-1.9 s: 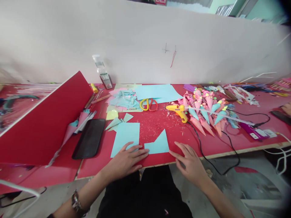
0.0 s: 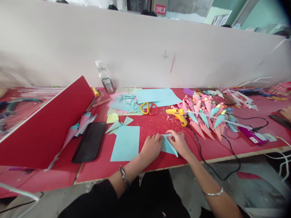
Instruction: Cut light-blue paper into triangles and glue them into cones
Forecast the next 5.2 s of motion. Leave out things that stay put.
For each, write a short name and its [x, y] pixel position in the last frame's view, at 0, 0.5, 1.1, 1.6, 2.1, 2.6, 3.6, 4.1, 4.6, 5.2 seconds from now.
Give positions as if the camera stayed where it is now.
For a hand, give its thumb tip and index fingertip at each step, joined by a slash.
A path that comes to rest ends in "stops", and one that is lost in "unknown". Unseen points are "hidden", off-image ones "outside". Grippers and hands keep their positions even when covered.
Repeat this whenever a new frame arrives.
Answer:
light-blue folded paper triangle: [168, 146] [167, 145] [166, 147] [168, 147] [162, 150] [155, 146] [123, 127] [113, 133] [116, 130] [102, 98]
light-blue paper strip: hidden [173, 145] [174, 144] [193, 152] [168, 139] [127, 111] [126, 105] [126, 105] [126, 105] hidden
scissors with yellow and red handles: [148, 108] [148, 108] [148, 108] [148, 108] [148, 108] [148, 108] [148, 108] [148, 107] [148, 105] [160, 128]
left hand: [159, 143]/[162, 135] [159, 144]/[162, 135] [159, 144]/[162, 136] [158, 144]/[163, 135] [166, 147]/[163, 144] [127, 112]/[127, 117] [128, 131]/[132, 135] [118, 133]/[128, 135] [122, 132]/[129, 137] [126, 106]/[128, 121]
right hand: [168, 136]/[166, 134] [173, 138]/[173, 132] [178, 143]/[175, 135] [196, 150]/[196, 140] [171, 142]/[175, 129] [158, 167]/[155, 149] [127, 137]/[128, 138] unknown

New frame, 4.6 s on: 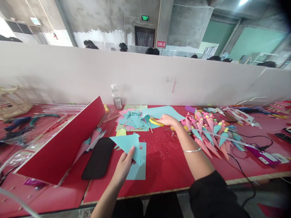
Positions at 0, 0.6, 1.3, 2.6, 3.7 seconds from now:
light-blue folded paper triangle: [128, 145] [125, 117] [122, 108] [121, 110] [128, 112]
scissors with yellow and red handles: [156, 122] [168, 144] [160, 160] [162, 163] [163, 165]
left hand: [134, 147]/[139, 153] [141, 124]/[142, 136] [142, 122]/[143, 131] [143, 125]/[144, 133] [147, 127]/[146, 130]
right hand: [155, 122]/[161, 126] [159, 147]/[160, 150] [156, 165]/[153, 159] [158, 170]/[152, 160] [165, 172]/[157, 171]

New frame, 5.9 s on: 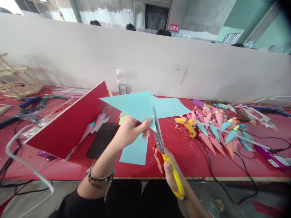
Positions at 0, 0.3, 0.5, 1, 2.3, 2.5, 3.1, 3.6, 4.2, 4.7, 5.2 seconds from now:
light-blue folded paper triangle: [134, 107] [134, 107] [134, 108] [133, 109] [139, 97] [134, 91] [127, 95] [122, 109] [129, 110] [128, 113] [136, 114]
scissors with yellow and red handles: [164, 156] [163, 156] [162, 156] [161, 156] [174, 151] [168, 141] [156, 105] [159, 106] stops
left hand: [151, 121]/[148, 136] [151, 122]/[148, 136] [150, 119]/[147, 135] [148, 118]/[147, 124] [142, 101]/[141, 100] [138, 101]/[138, 102] [133, 103]/[135, 107] [127, 112]/[136, 119] [134, 114]/[140, 125] [133, 118]/[140, 125] [140, 125]/[136, 130]

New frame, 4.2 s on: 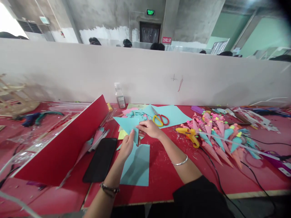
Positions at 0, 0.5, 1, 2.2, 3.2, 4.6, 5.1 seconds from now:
light-blue folded paper triangle: [129, 125] [128, 128] [137, 129] [161, 168] [164, 177] [162, 168] [162, 168]
left hand: [134, 129]/[141, 140] [134, 133]/[141, 140] [141, 141]/[137, 145] [152, 172]/[166, 164] [153, 178]/[156, 177] [153, 171]/[147, 175] [151, 173]/[153, 165]
right hand: [136, 126]/[142, 132] [137, 107]/[135, 109] [142, 136]/[140, 122] [169, 170]/[163, 169] [175, 178]/[173, 179] [170, 164]/[173, 169] [169, 162]/[173, 169]

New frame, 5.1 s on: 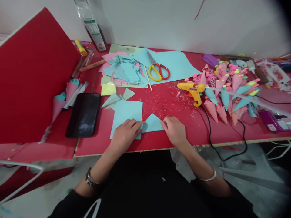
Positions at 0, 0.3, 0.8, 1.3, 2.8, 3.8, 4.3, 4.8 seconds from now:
light-blue folded paper triangle: [153, 124] [152, 124] [153, 121] [152, 123] [154, 126] [144, 164] hidden hidden
left hand: [141, 129]/[143, 123] [137, 131]/[147, 128] [136, 131]/[146, 127] [135, 131]/[146, 127] [145, 130]/[150, 117] [148, 137]/[148, 128] [149, 150]/[155, 138] [138, 144]/[139, 127]
right hand: [161, 120]/[165, 125] [162, 121]/[164, 125] [147, 145]/[141, 134] [154, 141]/[148, 132] [160, 124]/[156, 114] [153, 126]/[153, 129] [154, 127]/[154, 129] [157, 129]/[154, 128]

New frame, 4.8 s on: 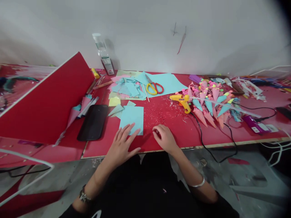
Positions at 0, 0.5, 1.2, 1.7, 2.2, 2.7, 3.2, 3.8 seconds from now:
light-blue rectangular paper sheet: [132, 120] [140, 135] [145, 134] [144, 122] [121, 104] [116, 79] [117, 83] [117, 83]
left hand: [138, 147]/[139, 131] [137, 152]/[143, 147] [136, 141]/[132, 143] [132, 134]/[124, 118] [113, 107]/[113, 119] [117, 84]/[118, 76] [153, 95]/[154, 90] [156, 85]/[154, 86]
right hand: [155, 133]/[152, 132] [147, 163]/[143, 137] [145, 149]/[143, 146] [155, 125]/[151, 127] [145, 108]/[144, 102] [138, 117]/[136, 116] [138, 114]/[136, 114] [137, 114]/[137, 114]

